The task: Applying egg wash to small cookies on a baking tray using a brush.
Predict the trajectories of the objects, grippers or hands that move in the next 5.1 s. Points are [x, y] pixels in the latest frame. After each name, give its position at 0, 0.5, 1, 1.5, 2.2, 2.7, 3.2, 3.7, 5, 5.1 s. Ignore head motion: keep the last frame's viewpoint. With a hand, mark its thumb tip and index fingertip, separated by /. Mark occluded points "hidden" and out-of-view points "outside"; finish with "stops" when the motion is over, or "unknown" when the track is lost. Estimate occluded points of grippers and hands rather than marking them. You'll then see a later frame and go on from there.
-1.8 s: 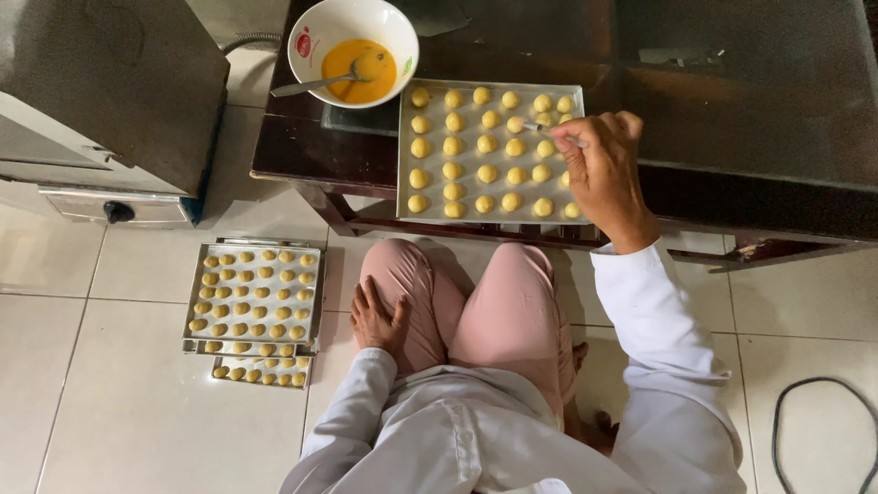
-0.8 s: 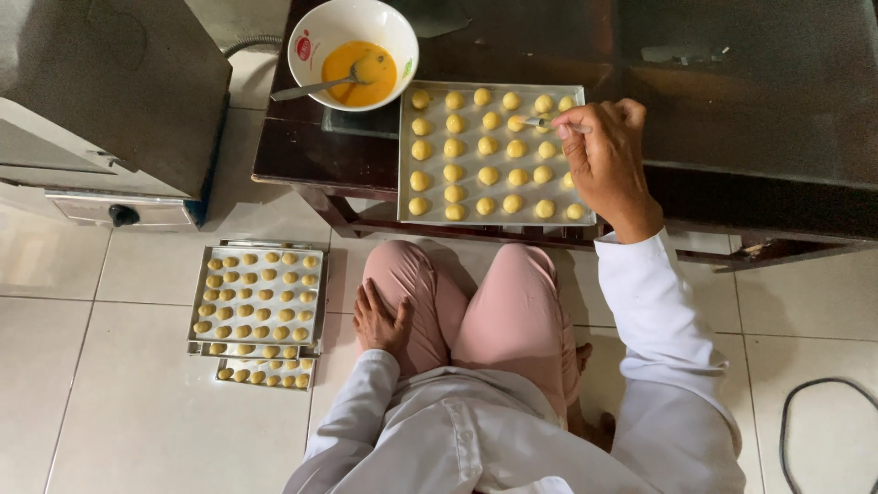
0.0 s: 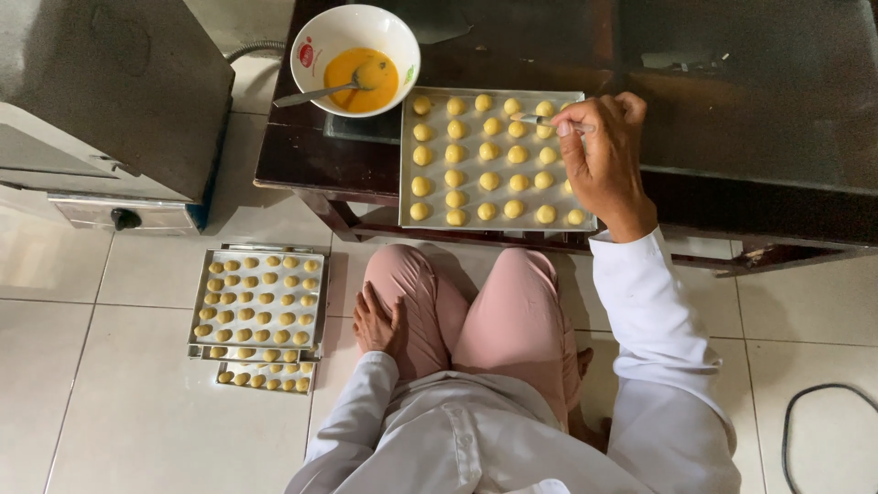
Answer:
small pastry brush with clear handle: [551, 122] [558, 126] [549, 89] [552, 99] [550, 95] [545, 90] [551, 98] [549, 77] [536, 54] [567, 60]
right hand: [559, 124]/[555, 122] [562, 122]/[561, 125] [561, 82]/[555, 84] [561, 96]/[556, 97] [559, 88]/[554, 92] [551, 83]/[548, 85] [558, 92]/[554, 95] [560, 62]/[553, 66] [580, 29]/[575, 27] [602, 39]/[593, 43]

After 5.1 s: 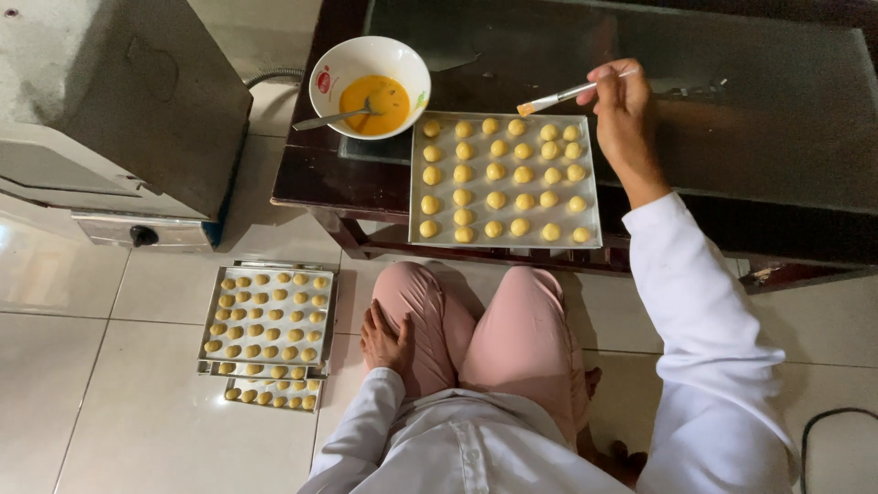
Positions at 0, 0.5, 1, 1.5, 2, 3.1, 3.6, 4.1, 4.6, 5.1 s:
small pastry brush with clear handle: [571, 92] [559, 126] [557, 122] [557, 116] [604, 181] [602, 256] [606, 257] [599, 260] [609, 225] [591, 225]
left hand: [408, 318]/[373, 302] [411, 318]/[375, 303] [408, 318]/[373, 302] [409, 318]/[373, 302] [409, 319]/[374, 303] [431, 329]/[414, 310] [498, 265]/[502, 256] [456, 264]/[465, 259] [413, 330]/[379, 309] [418, 331]/[384, 308]
right hand: [604, 73]/[595, 77] [565, 124]/[561, 123] [562, 116]/[559, 123] [567, 111]/[564, 112] [664, 160]/[641, 171] [624, 267]/[613, 259] [627, 267]/[619, 260] [615, 267]/[607, 262] [637, 230]/[621, 229] [607, 234]/[600, 233]

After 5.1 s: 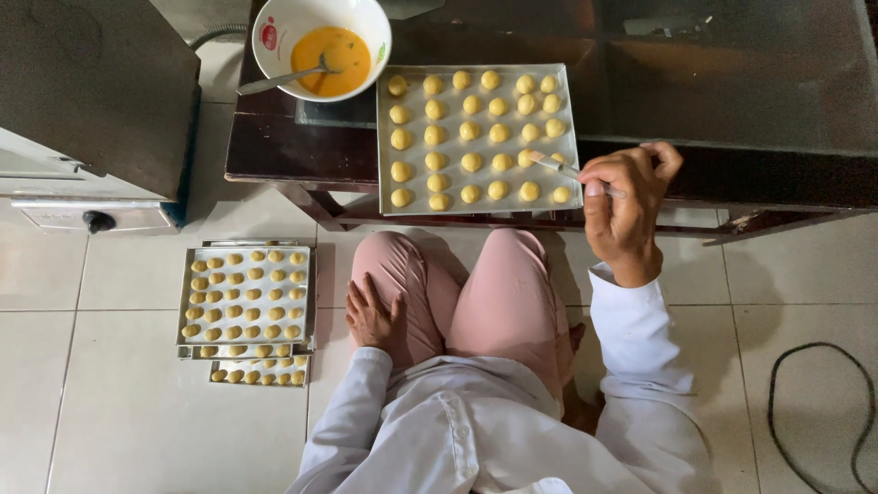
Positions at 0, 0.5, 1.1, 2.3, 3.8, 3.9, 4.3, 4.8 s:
small pastry brush with clear handle: [572, 173] [582, 173] [724, 138] [582, 167] [395, 39] [403, 41] [484, 44] [589, 168]
left hand: [403, 297]/[365, 277] [362, 236]/[372, 220] [382, 211]/[403, 201] [384, 206]/[404, 201] [375, 208]/[395, 197] [376, 207]/[396, 196] [371, 206]/[398, 200] [353, 246]/[364, 242]
right hand: [590, 181]/[583, 180] [599, 175]/[590, 179] [752, 162]/[745, 166] [595, 163]/[589, 165] [412, 11]/[413, 20] [426, 13]/[424, 26] [527, 24]/[517, 27] [618, 170]/[607, 167]

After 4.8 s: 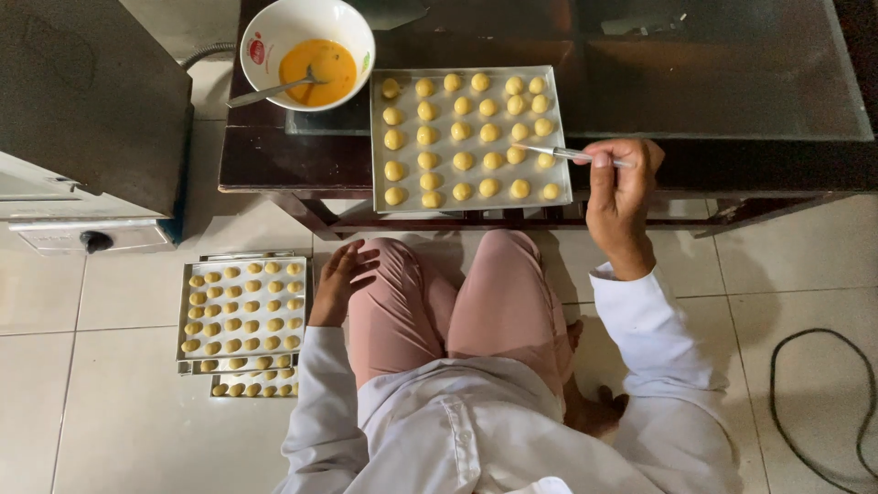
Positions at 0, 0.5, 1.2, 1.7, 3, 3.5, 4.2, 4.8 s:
small pastry brush with clear handle: [572, 155] [562, 157] [560, 172] [561, 175] [555, 166] [562, 162] [446, 48] [388, 38]
left hand: [350, 247]/[361, 243] [381, 296]/[348, 291] [366, 258]/[372, 252] [367, 210]/[378, 202] [375, 210]/[384, 201] [377, 211]/[385, 200] [377, 212]/[388, 201] [371, 206]/[383, 197]
right hand: [599, 155]/[590, 154] [581, 163]/[574, 161] [573, 179]/[570, 177] [575, 185]/[569, 183] [575, 169]/[570, 172] [582, 165]/[579, 166] [494, 29]/[486, 23] [402, 12]/[407, 21]

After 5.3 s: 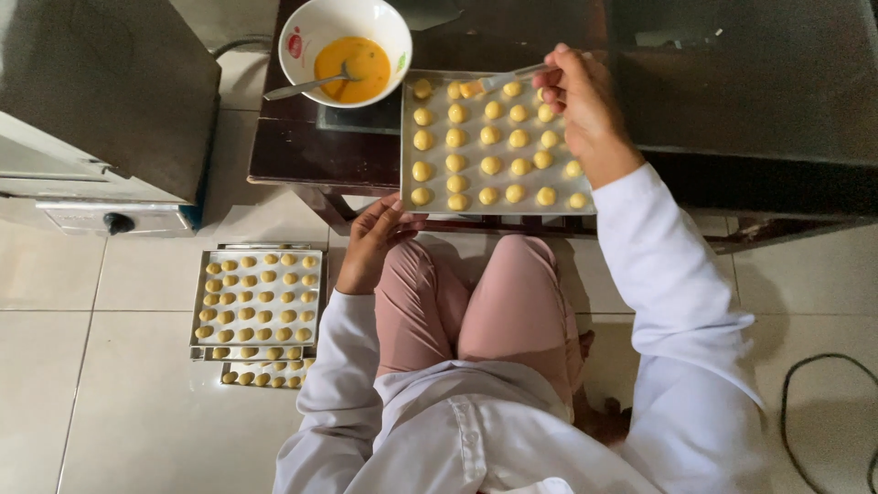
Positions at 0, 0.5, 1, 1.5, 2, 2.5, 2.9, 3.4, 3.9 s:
small pastry brush with clear handle: [513, 75] [596, 154] [593, 152] [592, 145] [593, 143] [589, 141] [589, 155] [596, 147] [597, 143]
left hand: [393, 207]/[405, 196] [398, 211]/[406, 203] [418, 220]/[424, 212] [420, 221]/[425, 214] [413, 221]/[420, 220] [416, 222]/[423, 223] [414, 224]/[421, 223] [400, 226]/[409, 213] [398, 224]/[407, 212]
right hand: [559, 52]/[547, 66] [611, 163]/[607, 159] [611, 157]/[605, 156] [609, 141]/[604, 146] [609, 143]/[603, 147] [605, 140]/[599, 143] [607, 154]/[601, 159] [613, 146]/[604, 148] [623, 147]/[611, 148]

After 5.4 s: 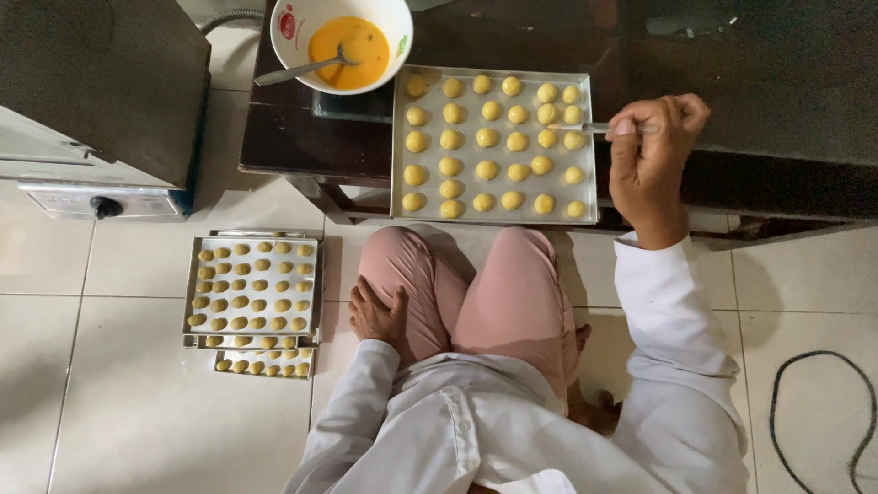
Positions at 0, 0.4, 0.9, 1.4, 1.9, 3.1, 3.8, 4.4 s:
small pastry brush with clear handle: [599, 128] [606, 124] [452, 9] [438, 10] [548, 21] [587, 106] stops
right hand: [624, 126]/[613, 126] [632, 117]/[622, 120] outside outside outside/[594, 6] [603, 103]/[599, 106] [606, 98]/[601, 104] [602, 93]/[597, 100]

